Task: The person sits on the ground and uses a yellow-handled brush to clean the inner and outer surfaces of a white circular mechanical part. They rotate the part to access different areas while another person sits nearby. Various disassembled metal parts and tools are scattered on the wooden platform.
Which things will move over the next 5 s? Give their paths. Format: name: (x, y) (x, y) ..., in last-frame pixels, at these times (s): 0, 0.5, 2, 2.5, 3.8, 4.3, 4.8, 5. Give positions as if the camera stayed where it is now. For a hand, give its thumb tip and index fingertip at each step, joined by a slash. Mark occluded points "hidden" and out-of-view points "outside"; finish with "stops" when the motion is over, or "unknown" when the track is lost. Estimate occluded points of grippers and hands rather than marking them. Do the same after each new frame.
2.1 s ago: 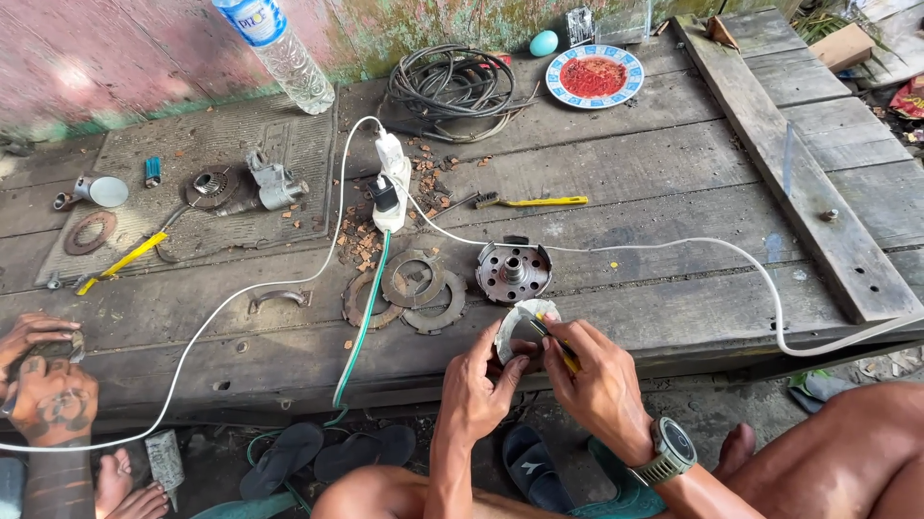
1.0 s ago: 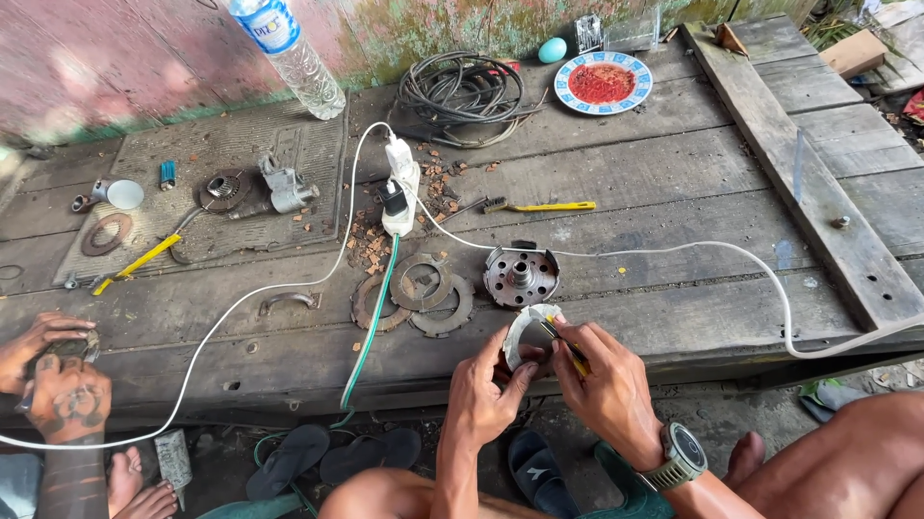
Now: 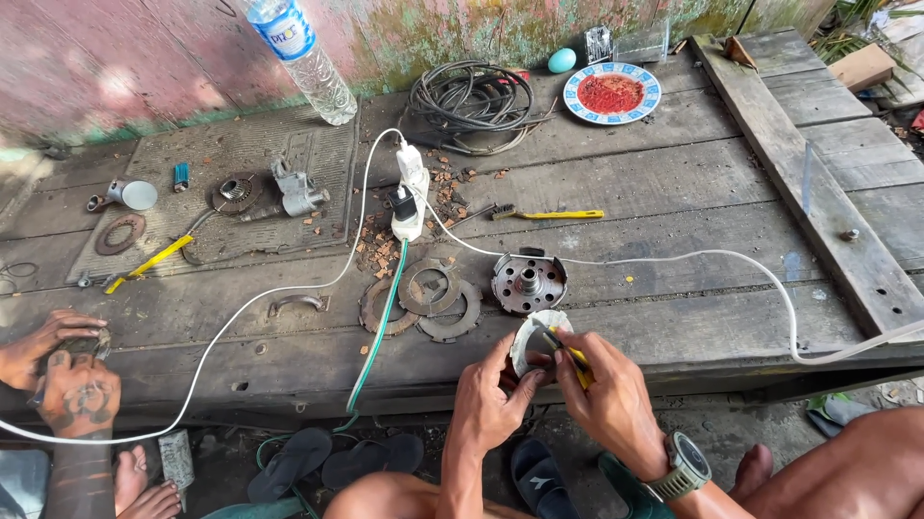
left hand: (544, 373)/(529, 329) (546, 372)/(541, 338) (545, 373)/(538, 333) (544, 374)/(531, 331) (524, 360)/(516, 335) (525, 362)/(518, 333) stops

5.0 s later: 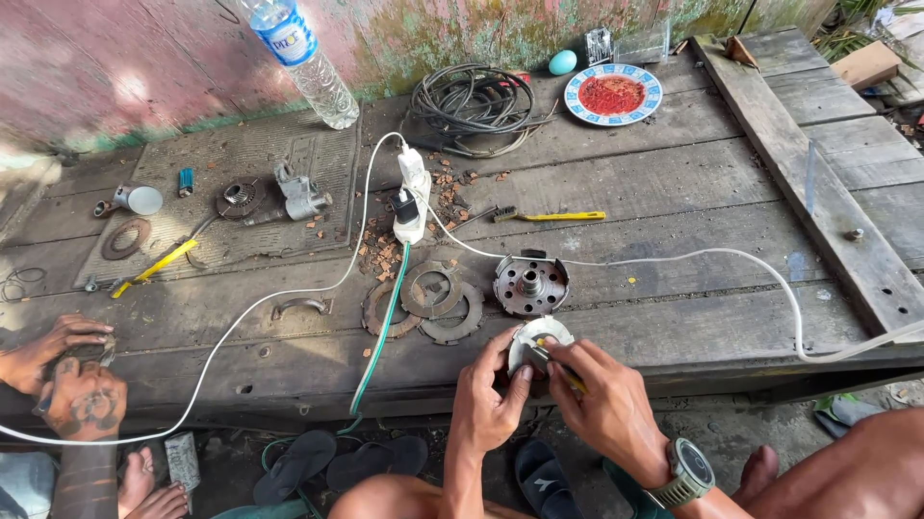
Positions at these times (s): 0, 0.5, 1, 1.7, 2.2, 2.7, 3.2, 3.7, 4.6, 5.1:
white ring-shaped clutch plate: (540, 352) (540, 351) (539, 350) (539, 348) (541, 349) (541, 349) (542, 350) (516, 343) (537, 347) (537, 344)
yellow-handled utility knife: (564, 371) (574, 363) (563, 373) (566, 372) (575, 365) (567, 367) (572, 368) (606, 333) (570, 350) (580, 347)
left hand: (532, 368)/(523, 329) (530, 367)/(523, 325) (529, 367)/(524, 340) (530, 368)/(524, 337) (533, 369)/(532, 337) (534, 371)/(522, 333) (533, 372)/(523, 333) (509, 360)/(511, 330) (521, 356)/(513, 339) (520, 356)/(511, 342)
right hand: (553, 368)/(546, 347) (563, 360)/(558, 338) (554, 370)/(547, 346) (555, 366)/(550, 344) (563, 361)/(562, 341) (557, 370)/(554, 344) (560, 364)/(557, 339) (599, 335)/(592, 310) (564, 356)/(565, 339) (570, 352)/(573, 336)

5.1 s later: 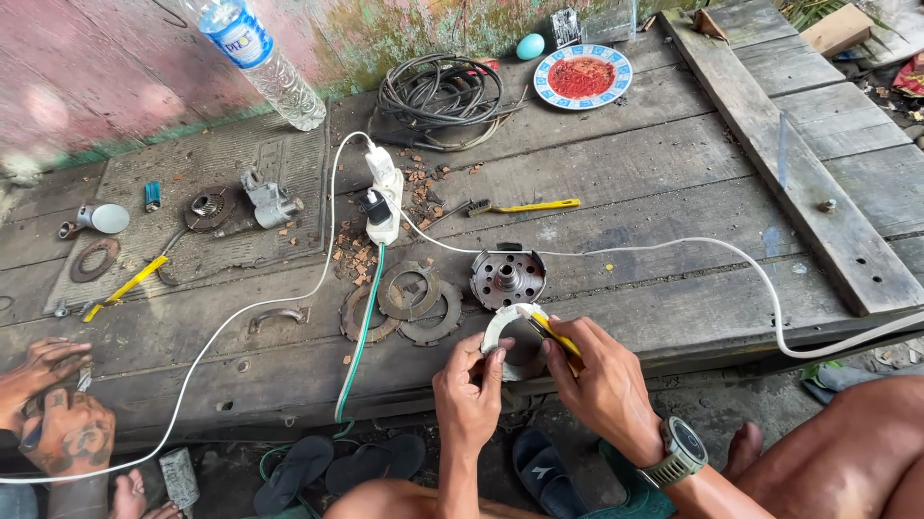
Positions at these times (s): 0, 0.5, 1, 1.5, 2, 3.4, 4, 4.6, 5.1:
yellow-handled utility knife: (560, 340) (561, 337) (529, 356) (530, 363) (527, 368) (527, 370) (530, 362) (528, 360) (534, 355)
right hand: (550, 346)/(553, 330) (558, 351)/(554, 315) (532, 371)/(527, 341) (537, 383)/(525, 352) (524, 375)/(527, 364) (521, 371)/(523, 362) (525, 367)/(527, 358) (525, 365)/(528, 357) (531, 359)/(530, 350)

